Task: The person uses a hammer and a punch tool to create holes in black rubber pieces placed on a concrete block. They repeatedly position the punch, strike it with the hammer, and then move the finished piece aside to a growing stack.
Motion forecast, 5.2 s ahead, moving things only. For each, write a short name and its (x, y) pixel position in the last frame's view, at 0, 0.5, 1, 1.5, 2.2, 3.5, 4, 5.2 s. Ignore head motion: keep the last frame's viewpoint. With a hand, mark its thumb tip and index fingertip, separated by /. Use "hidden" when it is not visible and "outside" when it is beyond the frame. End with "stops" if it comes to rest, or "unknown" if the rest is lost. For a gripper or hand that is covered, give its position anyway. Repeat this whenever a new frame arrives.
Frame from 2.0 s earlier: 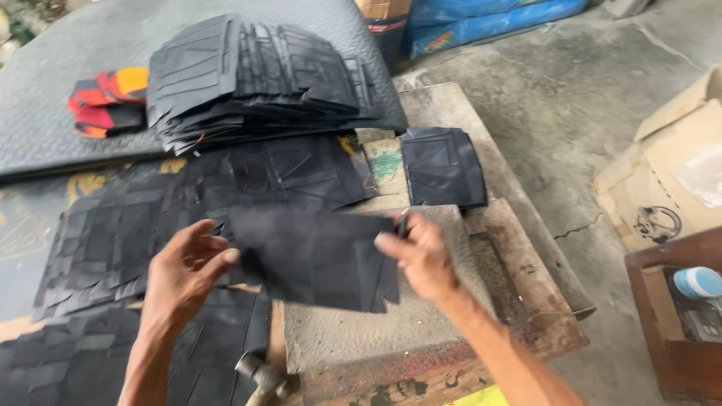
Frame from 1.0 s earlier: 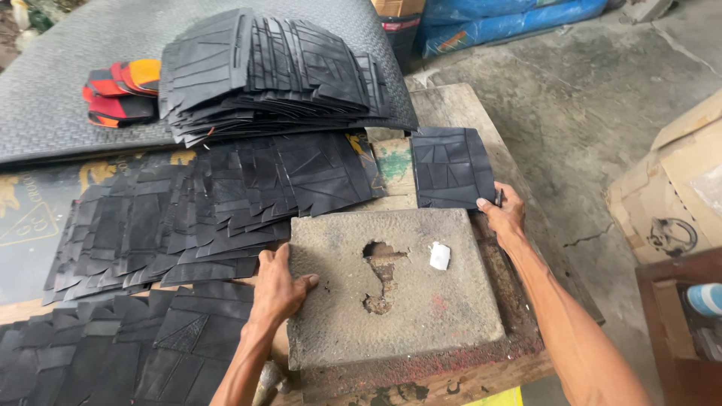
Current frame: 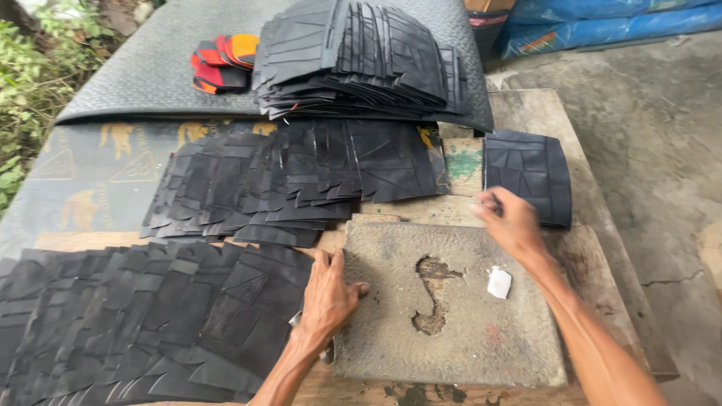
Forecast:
ball-peen hammer with wooden handle: (310, 359) (310, 359) (310, 359) (310, 359) (310, 359) (310, 359) outside outside
thin metal punch: (495, 204) (442, 178) (398, 157) (392, 153) (370, 156) (464, 331) (416, 331) (392, 321)
black patchwork rubber piece: (257, 310) (257, 310) (257, 310) (257, 310) (281, 293) (376, 288) (379, 280) (379, 280)
fanned bunch of black rubber pieces: (372, 161) (348, 160) (338, 161) (336, 159) (296, 153) (275, 215) stops
left hand: (365, 286)/(338, 250) (360, 279)/(338, 257) (314, 234)/(305, 239) (313, 214)/(311, 218) (275, 266)/(242, 230) (348, 337)/(347, 352) (317, 356)/(302, 352) outside
right hand: (477, 209)/(483, 201) (380, 188)/(396, 148) (374, 173)/(395, 137) (372, 179)/(379, 139) (354, 179)/(364, 143) (448, 347)/(452, 331) (414, 338)/(409, 330) (388, 323)/(388, 326)

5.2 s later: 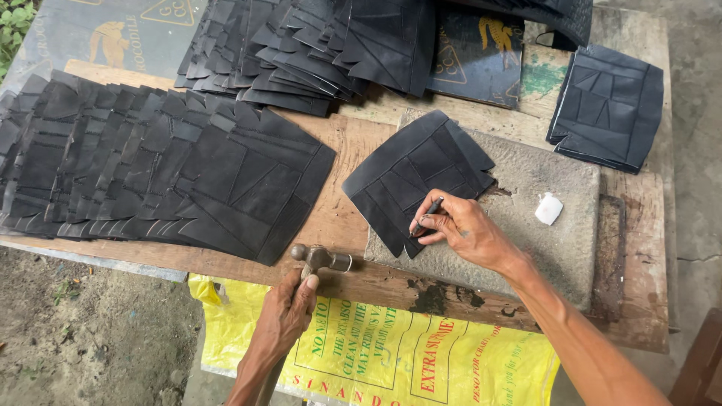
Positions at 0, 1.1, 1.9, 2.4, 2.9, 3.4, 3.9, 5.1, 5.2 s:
thin metal punch: (426, 218) (428, 219) (426, 217) (423, 218) (433, 218) (430, 221) (421, 214) (443, 216) (448, 234)
right hand: (422, 219)/(421, 222) (426, 219)/(420, 222) (422, 218)/(419, 220) (420, 223)/(417, 225) (428, 219)/(426, 223) (426, 220)/(420, 225) (414, 217)/(415, 221) (441, 216)/(435, 221) (448, 228)/(441, 233)

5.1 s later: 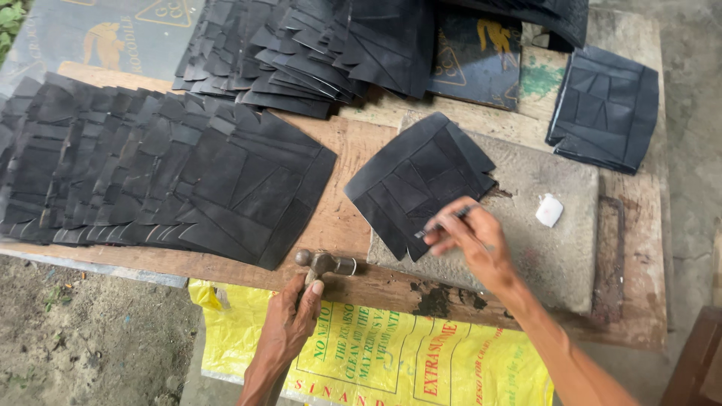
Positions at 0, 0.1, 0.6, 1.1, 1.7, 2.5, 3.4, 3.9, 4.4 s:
ball-peen hammer with wooden handle: (299, 307) (299, 305) (301, 304) (301, 301) (291, 300) (303, 278) (337, 266) (327, 255) (327, 255)
thin metal punch: (444, 221) (449, 238) (447, 236) (429, 222) (418, 229) (413, 231) (413, 233) (417, 224) (416, 224)
left hand: (319, 280)/(319, 295) (319, 279)/(318, 294) (321, 279)/(322, 291) (322, 278)/(324, 287) (326, 276)/(319, 285) (349, 268)/(334, 274) (386, 251)/(366, 251) (366, 251)/(348, 251) (365, 253)/(345, 253)
right hand: (443, 221)/(436, 226) (450, 233)/(443, 238) (448, 233)/(442, 232) (423, 223)/(417, 223) (411, 231)/(409, 234) (412, 231)/(404, 234) (404, 235)/(406, 235) (411, 224)/(410, 225) (410, 226)/(407, 209)

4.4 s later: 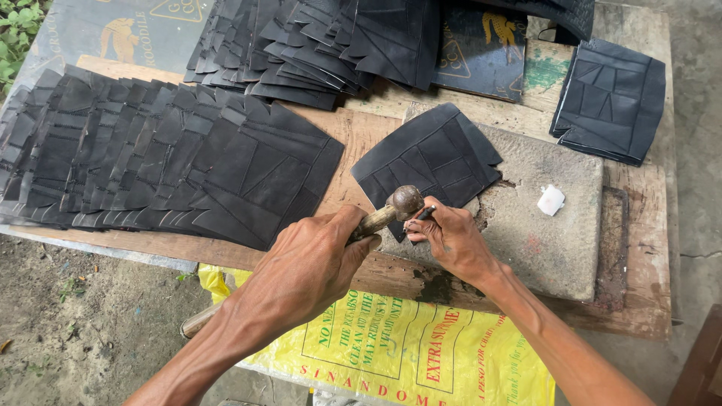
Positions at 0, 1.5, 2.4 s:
ball-peen hammer with wooden handle: (333, 246) (339, 198) (313, 197)
left hand: (371, 244)/(351, 244) (377, 194)/(349, 187) (350, 190)/(323, 200)

